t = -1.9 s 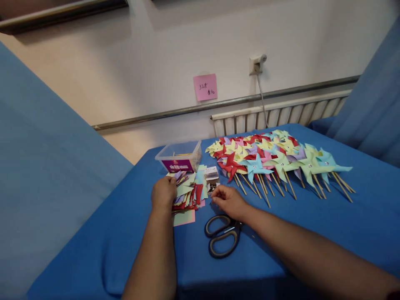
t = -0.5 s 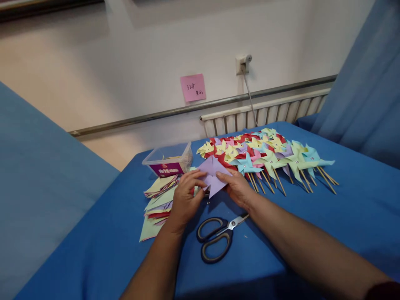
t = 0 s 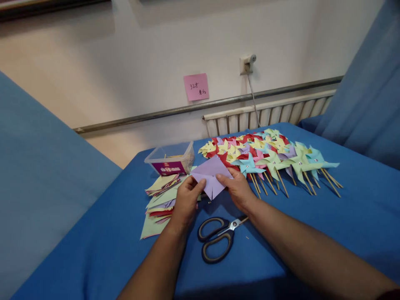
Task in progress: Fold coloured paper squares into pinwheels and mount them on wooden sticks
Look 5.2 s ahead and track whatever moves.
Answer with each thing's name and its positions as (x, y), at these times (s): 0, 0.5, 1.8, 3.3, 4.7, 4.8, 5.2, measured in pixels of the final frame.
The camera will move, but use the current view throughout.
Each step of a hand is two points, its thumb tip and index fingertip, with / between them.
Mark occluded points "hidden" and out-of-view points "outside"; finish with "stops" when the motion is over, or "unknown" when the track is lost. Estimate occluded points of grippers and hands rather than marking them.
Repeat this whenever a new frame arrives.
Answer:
purple paper square (pinwheel): (212, 176) (207, 179) (200, 179) (202, 179) stops
right hand: (216, 175)/(216, 169) (216, 176)/(215, 181) (208, 189)/(207, 190) (214, 184)/(215, 190) (213, 185)/(214, 191) (213, 185)/(215, 191) (213, 185)/(214, 186)

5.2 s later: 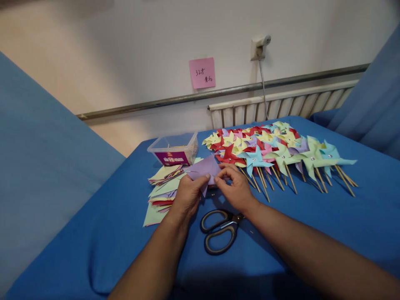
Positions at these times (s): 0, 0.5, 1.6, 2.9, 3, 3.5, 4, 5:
purple paper square (pinwheel): (207, 172) (215, 181) (216, 171) (207, 170) (206, 170) (208, 171) (209, 171) (212, 173)
left hand: (212, 176)/(210, 170) (216, 186)/(215, 186) (218, 177)/(212, 179) (214, 177)/(210, 174) (214, 177)/(210, 175) (216, 178)/(211, 180) (216, 178)/(212, 181) (216, 180)/(210, 184)
right hand: (217, 177)/(219, 178) (217, 184)/(215, 168) (218, 171)/(223, 168) (217, 177)/(220, 183) (217, 177)/(220, 183) (217, 178)/(222, 184) (218, 178)/(222, 184) (218, 174)/(222, 169)

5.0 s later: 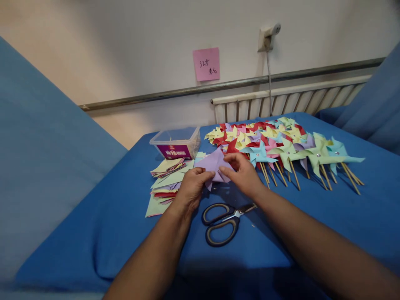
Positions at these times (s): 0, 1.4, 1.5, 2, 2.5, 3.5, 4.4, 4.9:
purple paper square (pinwheel): (214, 167) (221, 166) (221, 166) (207, 163) (212, 164) (216, 166) (217, 170) (219, 174)
left hand: (218, 174)/(212, 177) (224, 170)/(220, 165) (222, 169)/(219, 164) (207, 165)/(205, 161) (215, 169)/(211, 164) (219, 170)/(215, 166) (220, 174)/(218, 170) (221, 178)/(217, 178)
right hand: (220, 167)/(224, 162) (220, 164)/(226, 159) (220, 164)/(226, 158) (220, 177)/(214, 168) (220, 170)/(222, 175) (221, 168)/(223, 173) (222, 167)/(226, 160) (218, 173)/(222, 168)

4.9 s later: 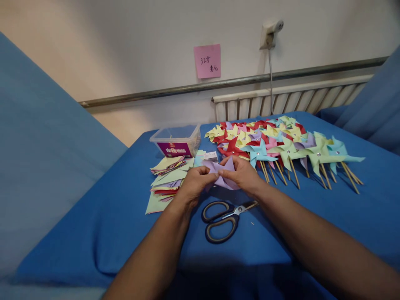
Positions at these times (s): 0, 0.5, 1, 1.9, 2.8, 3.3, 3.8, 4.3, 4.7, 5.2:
purple paper square (pinwheel): (219, 172) (219, 165) (211, 166) (212, 167) (213, 168) (214, 168) (215, 169) (216, 169) (216, 171) (204, 160)
left hand: (221, 176)/(217, 177) (223, 169)/(220, 163) (212, 166)/(210, 161) (217, 170)/(215, 166) (218, 170)/(215, 166) (218, 171)/(217, 166) (218, 172)/(217, 167) (220, 172)/(218, 168) (220, 174)/(215, 171) (206, 162)/(201, 162)
right hand: (218, 171)/(222, 167) (221, 162)/(228, 160) (227, 162)/(230, 148) (218, 169)/(222, 175) (219, 170)/(221, 175) (219, 170)/(222, 175) (219, 170)/(223, 165) (218, 171)/(223, 162) (217, 172)/(223, 163) (215, 185)/(215, 187)

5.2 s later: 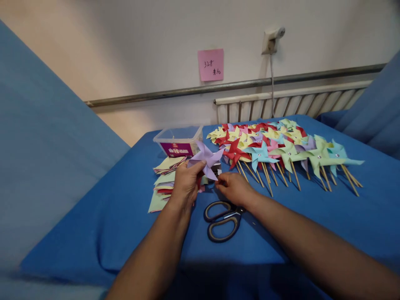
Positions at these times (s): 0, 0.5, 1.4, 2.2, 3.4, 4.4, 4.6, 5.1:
purple paper square (pinwheel): (207, 159) (212, 161) (211, 162) (213, 161) (214, 163) (218, 163) stops
left hand: (209, 162)/(204, 161) (213, 164)/(209, 162) (213, 164)/(209, 162) (214, 165)/(210, 163) (213, 166)/(211, 166) (220, 169)/(217, 170) (221, 168)/(218, 170) (223, 170)/(220, 169)
right hand: (218, 184)/(217, 187) (217, 188)/(216, 190) (221, 189)/(220, 192) (221, 190)/(220, 192) (224, 171)/(220, 170) (223, 169)/(222, 170) stops

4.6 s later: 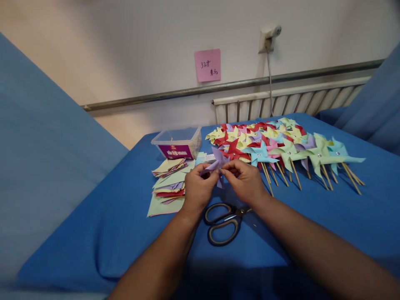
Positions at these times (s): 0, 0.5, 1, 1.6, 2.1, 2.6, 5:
purple paper square (pinwheel): (217, 164) (218, 164) (221, 165) (221, 167) (226, 157) (215, 156) (222, 179)
left hand: (220, 170)/(217, 172) (222, 171)/(219, 171) (223, 173)/(220, 172) (222, 172)/(216, 171) (217, 167)/(208, 159) (225, 170)/(224, 163) (222, 179)/(223, 180)
right hand: (222, 170)/(222, 172) (224, 169)/(224, 171) (223, 169)/(224, 167) (221, 171)/(224, 172) (230, 161)/(230, 164) (224, 166)/(220, 165) (174, 134)/(174, 135)

